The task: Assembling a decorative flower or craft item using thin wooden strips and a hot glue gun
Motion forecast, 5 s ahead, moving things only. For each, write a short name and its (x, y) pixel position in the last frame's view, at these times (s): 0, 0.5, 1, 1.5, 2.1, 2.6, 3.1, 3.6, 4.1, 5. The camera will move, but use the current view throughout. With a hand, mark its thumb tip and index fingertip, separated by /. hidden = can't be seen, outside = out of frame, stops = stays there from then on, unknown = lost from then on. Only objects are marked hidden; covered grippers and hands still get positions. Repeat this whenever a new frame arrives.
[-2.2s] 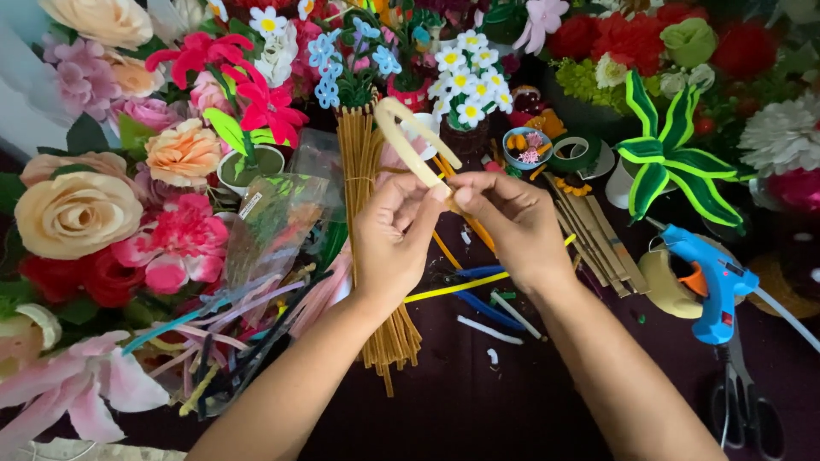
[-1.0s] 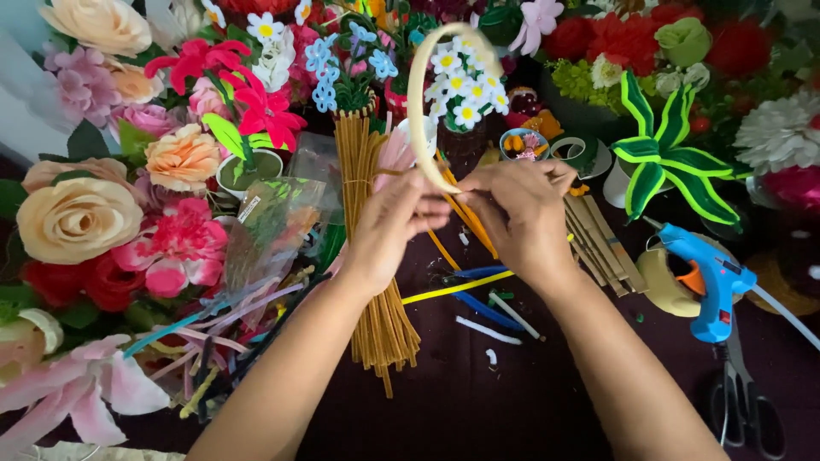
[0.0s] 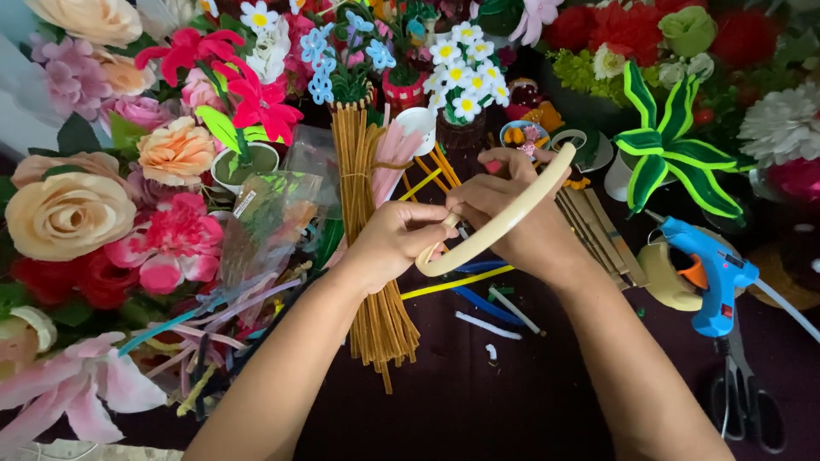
cream headband partly wrapped in brown: (502, 220) (486, 193) (440, 153) (439, 156) (472, 179) (490, 193) (498, 195) (500, 198) (497, 194) (486, 188)
blue hot glue gun: (711, 268) (711, 268) (711, 268) (719, 273) (574, 251) (541, 255) (534, 251) (537, 251) (546, 254) (619, 264)
left hand: (446, 235)/(455, 213) (455, 226)/(467, 212) (451, 210)/(459, 201) (454, 209)/(462, 198) (460, 217)/(465, 194) (467, 216)/(475, 198) (468, 218)/(477, 206) (466, 217)/(479, 208) (466, 216)/(476, 203) (462, 214)/(466, 196)
right hand: (461, 206)/(461, 211) (474, 190)/(469, 185) (735, 280)/(754, 326) (719, 291)/(692, 306) (560, 299)/(563, 265) (534, 301)/(553, 283) (529, 296)/(544, 268) (532, 296)/(547, 259) (534, 299)/(554, 263) (609, 303)/(600, 284)

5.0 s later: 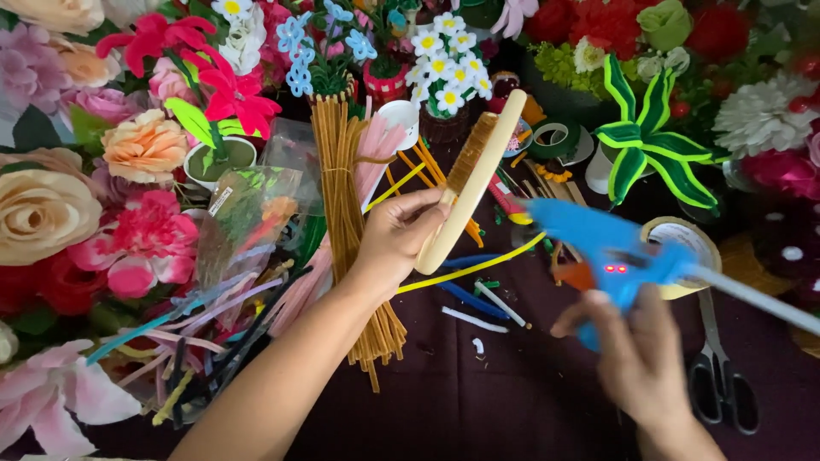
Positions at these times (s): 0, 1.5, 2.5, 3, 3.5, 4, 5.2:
cream headband partly wrapped in brown: (471, 182) (488, 199) (435, 162) (395, 137) (401, 102) (408, 126) (414, 145)
blue hot glue gun: (605, 256) (689, 262) stops
left hand: (448, 208)/(451, 190) (455, 227)/(464, 211) (447, 224)/(453, 223) (445, 218)/(450, 213) (406, 180)/(443, 183) (448, 192)/(455, 188) (439, 190)/(444, 176)
right hand: (594, 295)/(585, 277) (570, 226)/(542, 208) (473, 206)/(446, 203) (456, 215)/(452, 206) (460, 189)/(462, 188) (448, 191)/(455, 186) (449, 198)/(480, 160)

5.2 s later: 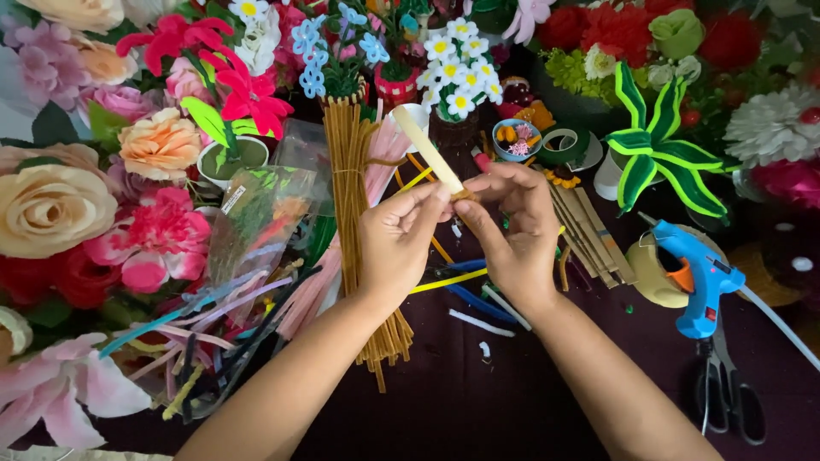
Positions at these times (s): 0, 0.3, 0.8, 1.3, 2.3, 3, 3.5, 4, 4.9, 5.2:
cream headband partly wrapped in brown: (425, 149) (419, 158) (429, 137) (395, 116) (387, 124) (419, 146) (455, 139) (481, 167) (466, 148) (466, 148)
blue hot glue gun: (700, 270) (700, 270) (700, 270) (700, 270) (700, 270) (700, 270) (703, 270) (725, 280) (543, 244) (539, 242)
brown pipe cleaner: hidden hidden hidden hidden (461, 362) (524, 331) stops
left hand: (450, 193)/(454, 179) (453, 197)/(455, 178) (462, 197)/(464, 182) (431, 176)/(433, 172) (412, 176)/(415, 163) (426, 185)/(438, 158) (452, 203)/(464, 163) (452, 203)/(467, 195) (453, 204)/(459, 193) (452, 204)/(458, 193)
right hand: (459, 202)/(491, 164) (462, 199)/(504, 159) (455, 206)/(500, 170) (444, 204)/(460, 218) (480, 378)/(479, 364) (587, 336)/(589, 331) (708, 291)/(708, 343) (714, 304)/(688, 308) (538, 293)/(561, 257) (533, 284)/(550, 237)

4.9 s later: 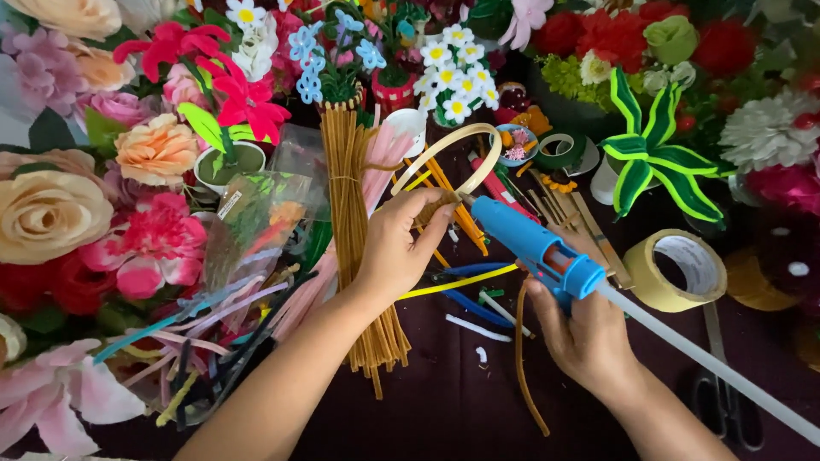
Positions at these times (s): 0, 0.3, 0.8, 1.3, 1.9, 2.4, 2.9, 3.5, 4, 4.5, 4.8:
blue hot glue gun: (538, 248) (534, 247) (528, 248) (526, 250) (530, 252) (531, 250) (528, 250) (543, 260) outside (709, 282) (694, 284)
left hand: (449, 209)/(455, 198) (448, 209)/(454, 198) (449, 208)/(455, 197) (451, 209)/(455, 197) (450, 210)/(455, 197) (450, 210)/(455, 199) (451, 210)/(456, 198) (448, 209)/(455, 197) (445, 202)/(449, 190) (435, 200)/(440, 186) (434, 199)/(440, 185)
right hand: (534, 298)/(557, 262) (529, 289)/(546, 242) (525, 287)/(542, 246) (524, 292)/(545, 249) (528, 288)/(545, 246) (529, 290)/(552, 246) (526, 289)/(550, 248) (537, 296)/(554, 257) (770, 312)/(706, 343) (700, 283)/(713, 331) (697, 274)/(727, 284)

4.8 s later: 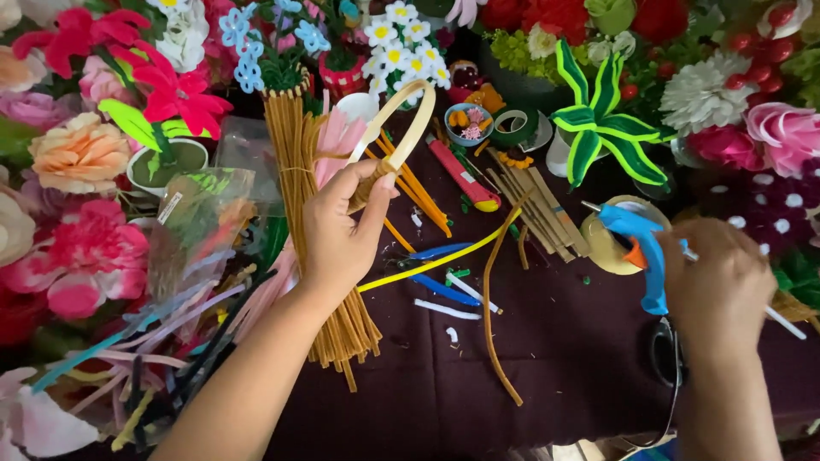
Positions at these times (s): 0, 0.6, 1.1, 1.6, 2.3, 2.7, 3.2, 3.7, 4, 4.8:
cream headband partly wrapped in brown: (402, 129) (391, 127) (389, 138) (398, 177) (431, 274) (431, 277) (434, 277) (439, 272) (439, 259) (442, 244)
brown pipe cleaner: (487, 306) (484, 314) (500, 294) (373, 152) (392, 212) (393, 218) (398, 218) (407, 220) (408, 223) (424, 232)
long yellow pipe cleaner: (446, 260) (446, 260) (433, 244) (400, 256) stops
left hand: (388, 183)/(393, 169) (379, 175)/(387, 166) (366, 171)/(374, 155) (363, 173)/(378, 160) (405, 217)/(420, 236) (405, 218)/(420, 240) (416, 227)/(396, 252) (421, 232)/(399, 255) (423, 237)/(421, 254) (428, 251)/(433, 260)
right hand: (647, 237)/(674, 243) (500, 210)/(516, 209) (497, 194)/(505, 168) (458, 162)/(439, 132) (425, 202)/(408, 204) (425, 209)/(411, 209) (426, 210)/(412, 212) (435, 213)/(417, 215) (435, 218)/(417, 219) (433, 223)/(427, 225)

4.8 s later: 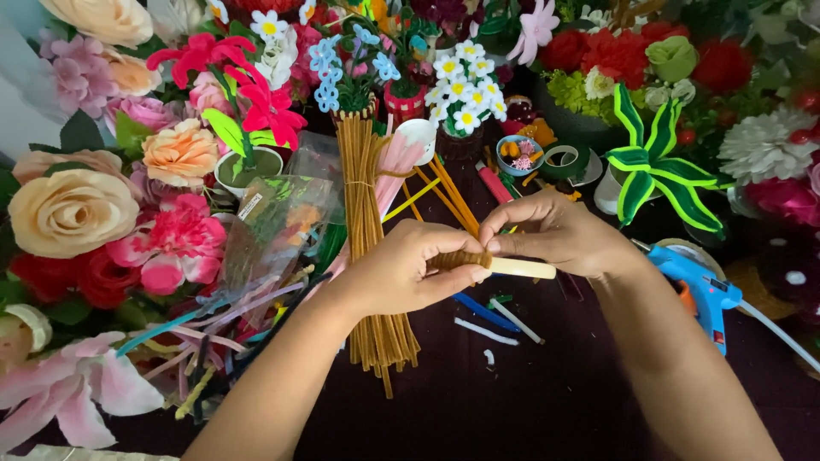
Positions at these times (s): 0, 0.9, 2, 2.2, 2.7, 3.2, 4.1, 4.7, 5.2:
cream headband partly wrapped in brown: (497, 265) (487, 221) (484, 194) (485, 203) (479, 212) (468, 225) (471, 220) (485, 235) (485, 234)
brown pipe cleaner: (489, 251) (471, 219) (536, 184) (620, 239) (490, 226) (532, 261) (540, 244) (505, 239) (502, 239)
left hand: (484, 270)/(487, 279) (473, 231)/(472, 240) (461, 216)/(467, 195) (463, 222)/(468, 203) (477, 238)/(478, 207) (486, 258)/(488, 236) (487, 261)/(485, 245) (485, 249)/(488, 238) (488, 250)/(485, 240)
right hand: (485, 245)/(480, 246) (474, 219)/(456, 194) (487, 221)/(479, 220) (499, 216)/(487, 224) (498, 219)/(490, 213) (500, 242)/(494, 239) (500, 243)/(493, 244) (497, 235)/(487, 234) (495, 234)/(488, 237)

